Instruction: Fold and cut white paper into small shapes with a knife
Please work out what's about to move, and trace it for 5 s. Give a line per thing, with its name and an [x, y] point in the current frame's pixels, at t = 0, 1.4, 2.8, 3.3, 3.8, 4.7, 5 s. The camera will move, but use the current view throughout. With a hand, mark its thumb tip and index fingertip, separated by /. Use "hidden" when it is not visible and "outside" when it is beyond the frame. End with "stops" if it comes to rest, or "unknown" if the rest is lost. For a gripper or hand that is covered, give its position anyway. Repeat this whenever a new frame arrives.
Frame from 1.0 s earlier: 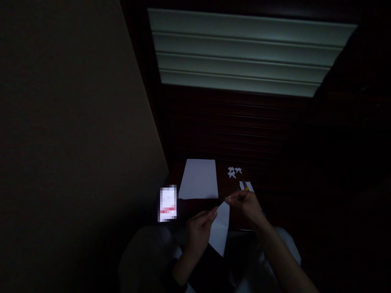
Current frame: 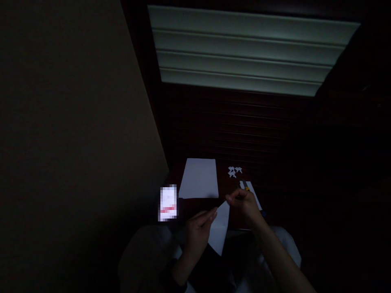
folded white paper square: [220, 227] [220, 222] [222, 228] [222, 226] [222, 224] [220, 219] [224, 219]
left hand: [215, 215]/[218, 209] [214, 209]/[213, 203] [215, 214]/[218, 207] [215, 212]/[218, 205] [215, 210]/[217, 203] stops
right hand: [227, 197]/[231, 200] [222, 203]/[222, 208] [227, 194]/[227, 198] [225, 196]/[226, 200] [225, 197]/[226, 201] [224, 203]/[224, 208] [226, 202]/[227, 206]

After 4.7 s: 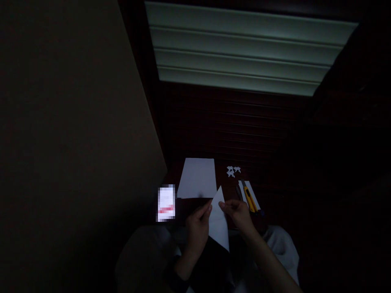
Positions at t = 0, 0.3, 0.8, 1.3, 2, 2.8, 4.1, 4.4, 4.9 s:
left hand: [211, 208]/[212, 201] [214, 210]/[214, 200] [215, 211]/[215, 200] [215, 213]/[216, 202] [214, 211]/[216, 202] [215, 212]/[214, 204] [212, 216]/[212, 209] stops
right hand: [222, 203]/[222, 207] [224, 201]/[225, 206] [225, 203]/[227, 211] [228, 201]/[230, 209] [225, 203]/[222, 206] [226, 201]/[224, 203] [229, 192]/[231, 195] [230, 191]/[234, 195] [233, 188]/[237, 195]

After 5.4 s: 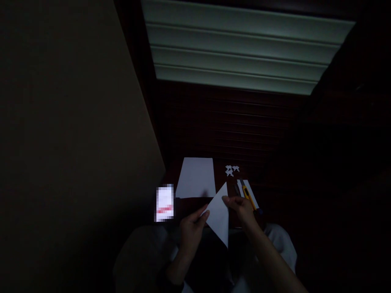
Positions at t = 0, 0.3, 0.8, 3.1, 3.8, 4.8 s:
folded white paper square: [219, 215] [218, 215] [218, 210] [215, 201] [212, 197] [207, 195]
left hand: [208, 213]/[208, 206] [208, 213]/[207, 205] [208, 208]/[207, 202] [203, 201]/[201, 197] [213, 200]/[213, 192] [207, 196]/[210, 191]
right hand: [227, 199]/[227, 205] [226, 201]/[226, 206] [225, 201]/[226, 209] [222, 208]/[225, 218] [221, 206]/[222, 214] [219, 206]/[221, 214]

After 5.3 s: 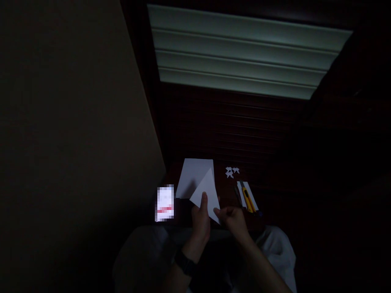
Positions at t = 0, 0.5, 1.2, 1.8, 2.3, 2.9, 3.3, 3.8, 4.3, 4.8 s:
folded white paper square: [206, 195] [206, 194] [202, 192] [200, 190] [192, 188] [206, 191] [200, 189] [200, 191] [219, 209] [223, 217]
left hand: [207, 195]/[208, 193] [211, 197]/[213, 193] [212, 197]/[214, 193] [210, 195]/[211, 191] [204, 191]/[204, 187] [215, 198]/[213, 190] [210, 193]/[208, 189] [209, 195]/[208, 190] [204, 202]/[204, 199] [207, 208]/[209, 209]
right hand: [216, 209]/[219, 218] [216, 207]/[219, 218] [214, 209]/[216, 219] [215, 210]/[216, 220] [218, 216]/[218, 229] [218, 200]/[217, 203] [216, 207]/[214, 214] [225, 209]/[223, 199] [226, 205]/[220, 203] [230, 211]/[231, 214]

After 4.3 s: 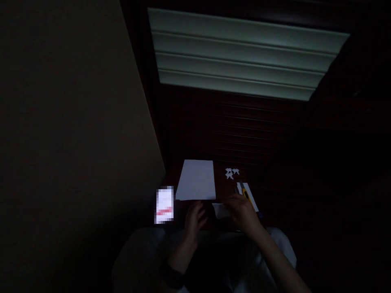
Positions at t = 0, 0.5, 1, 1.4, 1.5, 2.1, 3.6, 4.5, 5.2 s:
folded white paper square: [220, 210] [223, 218] [222, 228] [224, 226] [226, 224] [222, 227] [225, 210] [226, 215] [226, 216]
left hand: [204, 203]/[204, 201] [208, 209]/[209, 210] [222, 218]/[223, 226] [217, 220]/[217, 228] [213, 220]/[213, 227] [221, 220]/[221, 224] [210, 211]/[212, 214] [173, 205]/[173, 195] [172, 206]/[172, 195]
right hand: [227, 206]/[220, 205] [231, 212]/[232, 215] [227, 220]/[228, 223] [230, 219]/[233, 223] [233, 217]/[237, 223] [226, 218]/[225, 222] [232, 199]/[229, 201] [235, 205]/[230, 207] [234, 206]/[231, 208]

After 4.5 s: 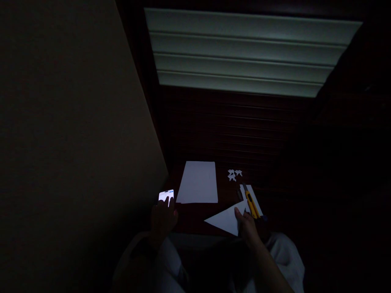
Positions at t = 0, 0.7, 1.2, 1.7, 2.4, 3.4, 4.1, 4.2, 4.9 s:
folded white paper square: [229, 220] [228, 221] [230, 221] [222, 209] [221, 209] [214, 208] [217, 212] [217, 212] [217, 215]
left hand: [174, 209]/[174, 198] [173, 210]/[172, 199] [225, 240]/[224, 210] [221, 226]/[216, 201] [221, 226]/[216, 203] [204, 204]/[210, 206] [208, 208]/[212, 210] stops
right hand: [237, 209]/[233, 211] [237, 210]/[233, 212] [234, 210]/[231, 213] [232, 213]/[231, 217] [230, 213]/[235, 220] [228, 216]/[237, 225] [230, 215]/[227, 213] [230, 215]/[227, 214] [229, 218]/[224, 209]

